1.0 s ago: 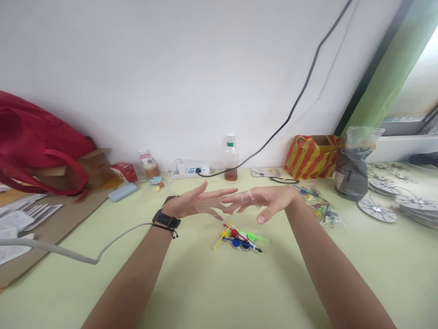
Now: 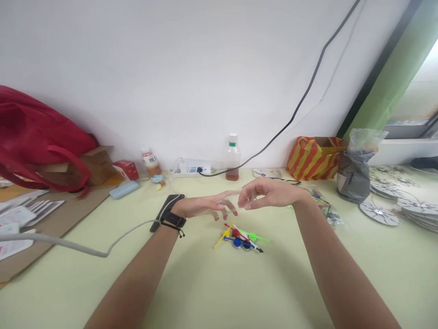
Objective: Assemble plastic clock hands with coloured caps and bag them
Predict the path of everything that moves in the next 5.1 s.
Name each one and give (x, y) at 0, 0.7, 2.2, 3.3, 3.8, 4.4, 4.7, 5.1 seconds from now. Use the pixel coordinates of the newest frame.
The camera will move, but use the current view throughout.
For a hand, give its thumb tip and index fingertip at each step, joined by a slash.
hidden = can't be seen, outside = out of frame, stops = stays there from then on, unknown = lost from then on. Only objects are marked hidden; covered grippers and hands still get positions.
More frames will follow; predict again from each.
small clear plastic bag: (233, 199) (217, 175) (222, 197) (229, 192) (226, 196) (227, 199) (226, 204) (222, 196)
yellow clock hand: (226, 234) (226, 234) (214, 200) (216, 200) (216, 203) (215, 207) (217, 205) (220, 202)
red clock hand: (236, 233) (236, 233) (235, 232) (254, 175) (228, 197) (223, 199) (220, 201) (219, 194)
green clock hand: (253, 238) (253, 238) (253, 238) (253, 238) (253, 238) (253, 238) (253, 238) (251, 224)
white clock hand: (244, 236) (244, 236) (244, 236) (244, 236) (244, 236) (244, 236) (244, 236) (244, 224)
left hand: (225, 209)/(240, 194) (208, 186)/(212, 172) (218, 202)/(228, 187) (220, 200)/(231, 189) (224, 201)/(237, 189) (221, 193)/(231, 190) (223, 196)/(229, 192) (219, 196)/(219, 183)
right hand: (246, 210)/(238, 209) (229, 226)/(224, 225) (249, 216)/(244, 214) (266, 173)/(265, 174) (232, 183)/(234, 192) (247, 207)/(247, 204) (244, 219)/(246, 213) (250, 218)/(248, 216)

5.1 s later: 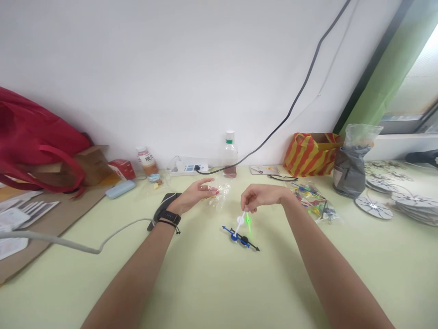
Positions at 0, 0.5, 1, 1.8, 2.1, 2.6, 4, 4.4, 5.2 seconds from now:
small clear plastic bag: (219, 194) (221, 186) (224, 192) (227, 196) (229, 195) (230, 195) (230, 195) (228, 191) (222, 189)
yellow clock hand: (217, 199) (220, 197) hidden hidden (226, 206) (228, 208) (228, 208) hidden hidden
red clock hand: (216, 192) (223, 197) (227, 198) (229, 201) (229, 204) (232, 204) (230, 206) (228, 201) (224, 196)
green clock hand: (248, 220) (251, 171) (256, 166) (248, 169) (238, 177) (231, 174) (234, 181) (230, 183) (219, 197)
white clock hand: (240, 220) (246, 168) (252, 162) (255, 168) (244, 175) hidden hidden hidden hidden
left hand: (216, 193)/(216, 180) (218, 190)/(216, 171) (229, 201)/(228, 190) (231, 195)/(230, 195) (227, 183)/(230, 183) (226, 181)/(223, 175) (219, 185)/(228, 180) (219, 184)/(227, 177) (218, 173)/(218, 169)
right hand: (247, 214)/(245, 213) (256, 164)/(257, 166) (262, 155)/(262, 156) (254, 160)/(257, 163) (242, 167)/(246, 171) (236, 171)/(238, 172) (240, 175)/(240, 175) (233, 177)/(236, 178) (231, 184)/(230, 186)

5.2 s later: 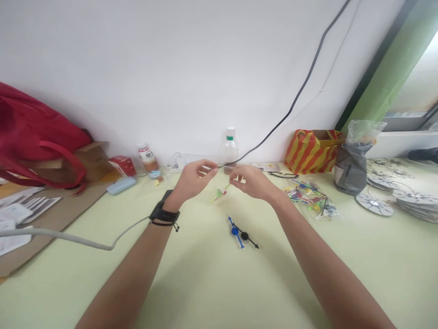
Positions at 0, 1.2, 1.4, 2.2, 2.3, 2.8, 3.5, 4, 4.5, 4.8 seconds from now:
small clear plastic bag: (222, 185) (231, 192) (231, 195) (231, 189) (232, 189) (232, 193) (232, 193) (232, 194) (232, 191) (221, 189)
red clock hand: (224, 192) (233, 198) (233, 198) (232, 197) (233, 197) (234, 198) (234, 198) (234, 199) (236, 196) hidden
green clock hand: (219, 193) hidden hidden (228, 199) (228, 199) (228, 199) (228, 199) (229, 199) (231, 198) (220, 193)
left hand: (218, 169)/(218, 166) (237, 203)/(235, 201) (240, 206)/(238, 203) (238, 204)/(237, 195) (238, 205)/(237, 196) (238, 206)/(238, 197) (239, 205)/(237, 198) (239, 206)/(237, 197) (238, 204)/(236, 195) (231, 196)/(226, 188)
right hand: (231, 181)/(230, 182) (228, 183)/(232, 186) (227, 191)/(233, 195) (235, 171)/(234, 174) (235, 172)/(233, 172) (243, 177)/(235, 180) (235, 182)/(236, 183) (236, 185)/(236, 185) (237, 175)/(239, 176) (229, 193)/(233, 196)

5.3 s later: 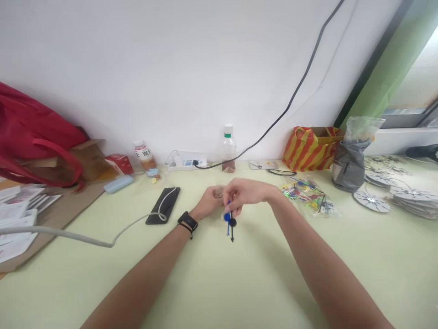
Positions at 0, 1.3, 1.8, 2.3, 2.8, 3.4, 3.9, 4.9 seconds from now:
small clear plastic bag: (219, 193) (225, 192) (229, 191) (231, 192) (229, 182) (226, 184) (223, 194) (224, 182)
yellow clock hand: hidden hidden hidden hidden (233, 190) (228, 194) (224, 206) (227, 190)
red clock hand: hidden hidden hidden hidden (235, 190) (231, 193) (226, 206) (228, 189)
green clock hand: hidden hidden hidden hidden (228, 191) (224, 195) (220, 205) (222, 191)
blue clock hand: (227, 217) (222, 183) (228, 191) (227, 188) (226, 185) (222, 187) (221, 197) (220, 186)
black clock hand: (233, 222) (227, 186) (226, 187) (225, 188) (225, 189) (220, 191) (218, 198) (218, 189)
left hand: (233, 200)/(232, 196) (237, 198)/(234, 197) (235, 196)/(237, 191) (239, 199)/(242, 192) (222, 172)/(230, 173) (219, 168)/(225, 171) (222, 178)/(223, 176) (216, 173)/(215, 166)
right hand: (227, 214)/(229, 209) (230, 181)/(228, 185) (234, 183)/(230, 178) (238, 196)/(240, 200) (237, 172)/(234, 173) (230, 179)/(227, 167) (233, 178)/(232, 174) (234, 171)/(233, 166)

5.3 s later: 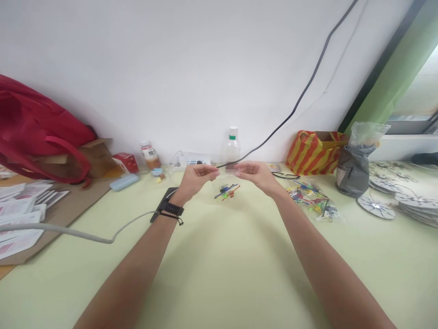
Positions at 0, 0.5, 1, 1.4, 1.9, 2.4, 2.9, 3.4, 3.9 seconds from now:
yellow clock hand: (230, 195) (231, 195) (231, 192) (230, 188) (231, 189) (230, 194) (231, 187) (229, 185) hidden
red clock hand: (231, 194) (232, 194) (233, 191) (232, 187) (232, 188) (232, 193) (232, 187) stops
green clock hand: (225, 196) (226, 196) (227, 193) (226, 188) (227, 190) (224, 194) (226, 189) (224, 185) hidden
blue clock hand: (224, 190) (224, 189) (223, 187) (223, 184) (223, 184) (223, 184) (223, 182) (221, 178) (220, 182)
black clock hand: (222, 192) (223, 192) (222, 189) (221, 186) (222, 187) (220, 188) (221, 184) (219, 181) (218, 184)

